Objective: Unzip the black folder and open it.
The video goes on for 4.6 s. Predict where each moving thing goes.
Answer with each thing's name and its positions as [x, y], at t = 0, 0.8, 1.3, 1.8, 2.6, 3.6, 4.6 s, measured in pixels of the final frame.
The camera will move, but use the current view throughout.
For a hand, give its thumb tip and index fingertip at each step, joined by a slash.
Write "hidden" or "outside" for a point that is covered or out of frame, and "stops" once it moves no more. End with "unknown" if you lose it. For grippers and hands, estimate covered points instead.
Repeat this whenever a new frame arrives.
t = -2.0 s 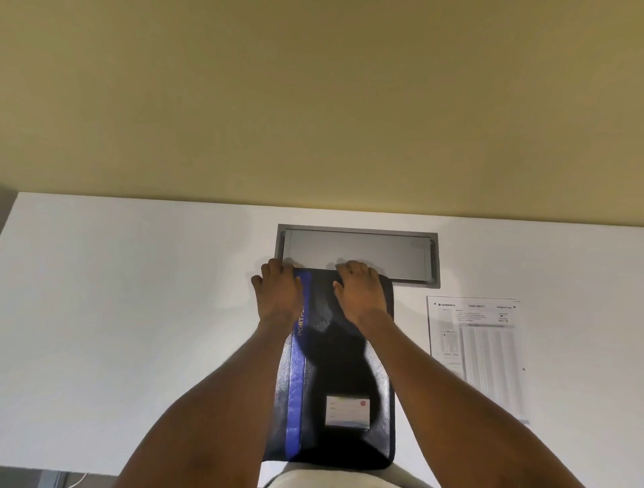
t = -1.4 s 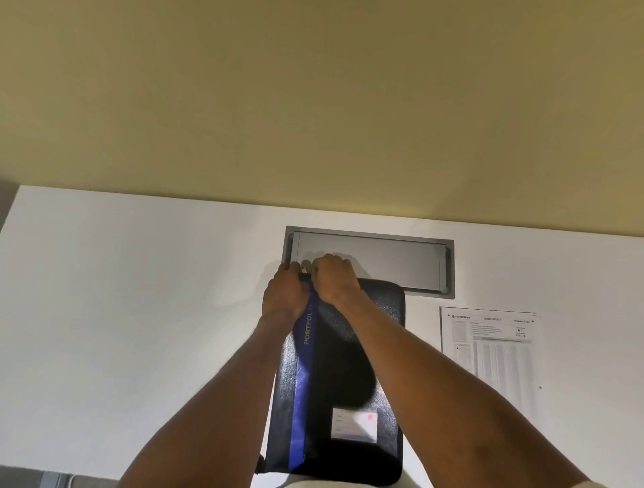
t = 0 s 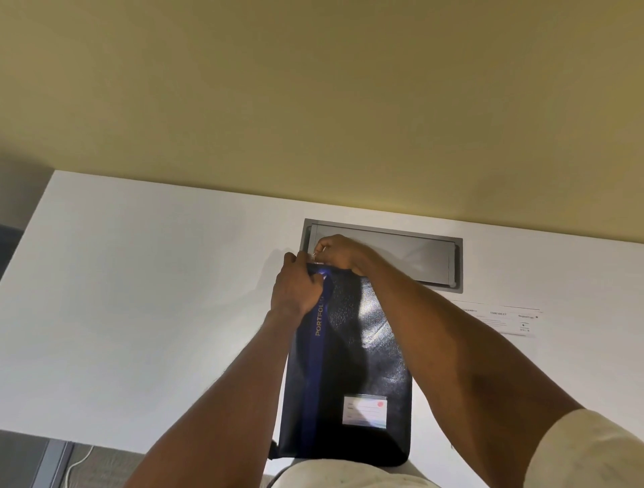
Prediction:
left hand: [318, 271]/[311, 262] [315, 272]/[308, 262] [309, 272]/[303, 266] [309, 274]/[300, 267] [327, 286]/[321, 265] [369, 462]/[372, 393] [359, 465]/[359, 412]
right hand: [313, 259]/[316, 260] [330, 260]/[325, 263] [386, 264]/[377, 267] [413, 290]/[412, 290] [417, 353]/[410, 351] [422, 361]/[414, 362] outside/[373, 482]

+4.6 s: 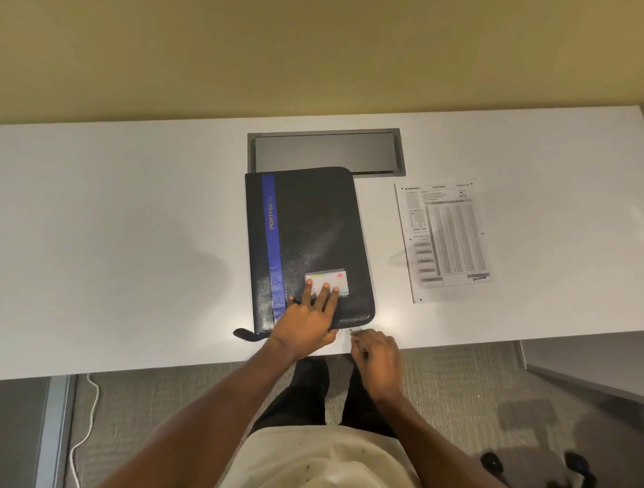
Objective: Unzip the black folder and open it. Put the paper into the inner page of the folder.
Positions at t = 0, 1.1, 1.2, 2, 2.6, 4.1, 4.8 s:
black zip folder with blue stripe: [309, 248] [308, 244] [305, 244] [279, 254] [245, 257] [257, 261] [259, 259]
left hand: [336, 328]/[330, 289] [318, 338]/[320, 288] [315, 345]/[325, 290] [213, 315]/[223, 279] [121, 294]/[105, 270] [306, 244]/[287, 220] [426, 248]/[424, 232]
right hand: [353, 348]/[351, 340] [302, 346]/[303, 339] [318, 338]/[317, 331] [327, 302]/[315, 270] [333, 301]/[325, 272] [429, 245]/[435, 213] [491, 242]/[500, 232]

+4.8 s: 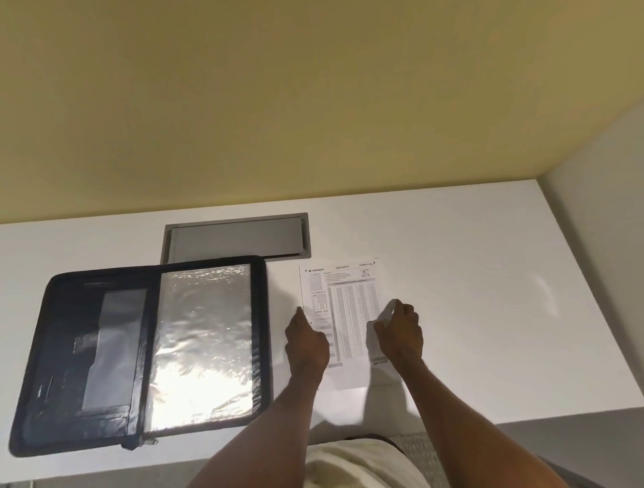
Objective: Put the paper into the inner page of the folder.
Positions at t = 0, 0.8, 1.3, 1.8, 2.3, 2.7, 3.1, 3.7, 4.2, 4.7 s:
printed white paper sheets: [345, 322] [346, 324] [347, 316] [345, 276] [344, 295] [343, 301] [341, 300] [294, 292] [239, 300] [242, 282]
left hand: [313, 335]/[313, 318] [318, 320]/[316, 315] [308, 312]/[308, 302] [317, 270]/[315, 251] [317, 299]/[318, 282] [320, 309]/[315, 292] [319, 311]/[314, 293] [271, 312]/[275, 291] [168, 302]/[172, 294] [159, 276]/[167, 276]
right hand: [380, 324]/[392, 313] [378, 325]/[389, 315] [383, 302]/[397, 292] [376, 276]/[370, 264] [373, 299]/[366, 291] [367, 312]/[363, 304] [367, 310]/[363, 303] [327, 302]/[322, 291] [258, 300]/[255, 291] [255, 287]/[253, 289]

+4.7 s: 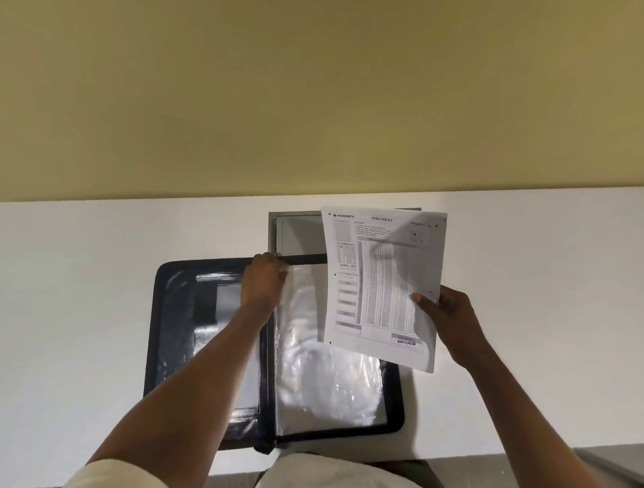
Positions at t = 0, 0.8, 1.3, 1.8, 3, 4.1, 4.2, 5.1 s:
printed white paper sheets: [382, 286] [378, 249] [365, 202] [363, 198] [296, 208] [289, 218] [291, 217] [314, 253]
left hand: [279, 271]/[284, 271] [302, 272]/[303, 273] [304, 271]/[306, 265] [311, 276]/[311, 274] [331, 285]/[331, 279] [356, 305]/[357, 299] [355, 307]/[357, 300] [364, 273]/[367, 272]
right hand: [415, 296]/[411, 297] [413, 263]/[406, 259] [404, 221]/[399, 225] [404, 215]/[397, 220] [337, 212]/[331, 205] [323, 220]/[318, 211] [323, 220]/[319, 210] [340, 255]/[337, 248]

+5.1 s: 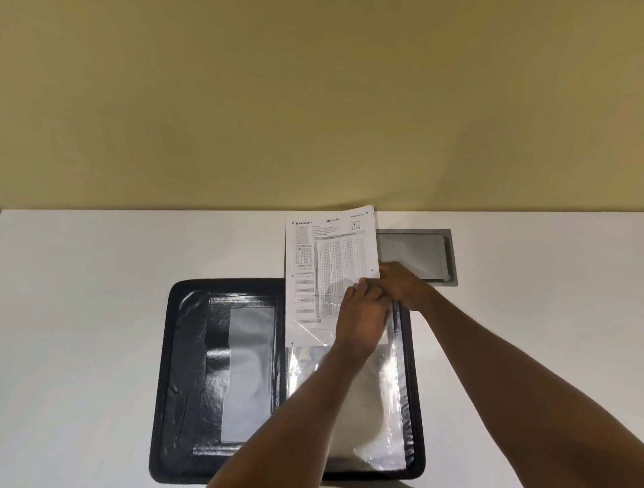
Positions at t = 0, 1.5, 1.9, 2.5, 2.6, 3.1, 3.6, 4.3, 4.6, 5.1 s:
printed white paper sheets: [333, 280] [332, 318] [332, 323] [334, 359] [334, 361] [342, 372] stops
left hand: [387, 304]/[390, 302] [382, 284]/[385, 283] [383, 290]/[383, 295] [384, 295]/[386, 294] [382, 296]/[384, 296] [353, 296]/[358, 288] [306, 298]/[308, 292] [310, 300]/[309, 299] [316, 299]/[314, 295] [319, 291]/[319, 280]
right hand: [361, 282]/[358, 272] [376, 277]/[383, 275] [374, 254]/[371, 256] [356, 259]/[366, 280] [354, 260]/[364, 278] [358, 281]/[379, 297] [386, 296]/[392, 295] [387, 301]/[390, 299] [386, 300]/[387, 301] [408, 293]/[402, 290]

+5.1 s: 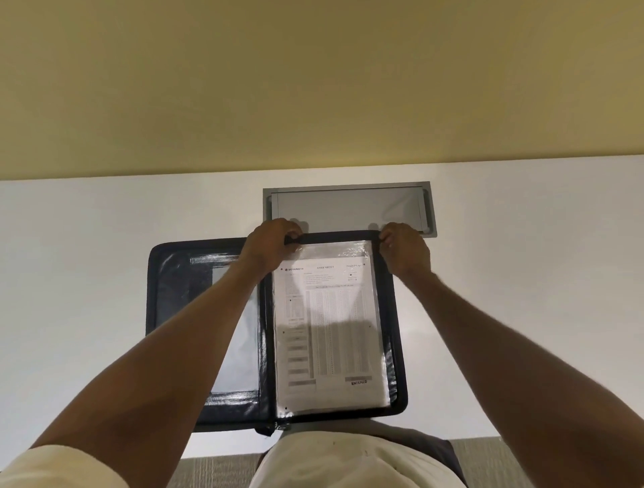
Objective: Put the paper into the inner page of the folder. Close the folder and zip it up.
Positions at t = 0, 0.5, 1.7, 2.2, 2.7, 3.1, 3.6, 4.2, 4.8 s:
black zip folder with blue stripe: [270, 328] [269, 333] [270, 358] [312, 398] [340, 362] [347, 336] [342, 330] [346, 335] [346, 329]
left hand: [299, 247]/[299, 237] [200, 271]/[184, 254] [131, 293]/[134, 297] [245, 279]/[245, 285] [333, 352]/[333, 308] [354, 353]/[347, 307] [359, 349]/[348, 306] [318, 396]/[315, 359] [292, 450]/[284, 434]
right hand: [387, 244]/[381, 242] [326, 360]/[327, 327] [356, 372]/[372, 336] [222, 414]/[260, 350] [374, 371]/[385, 324] [391, 366]/[407, 331] [379, 371]/[403, 332] [327, 412]/[336, 373] [303, 474]/[319, 463]

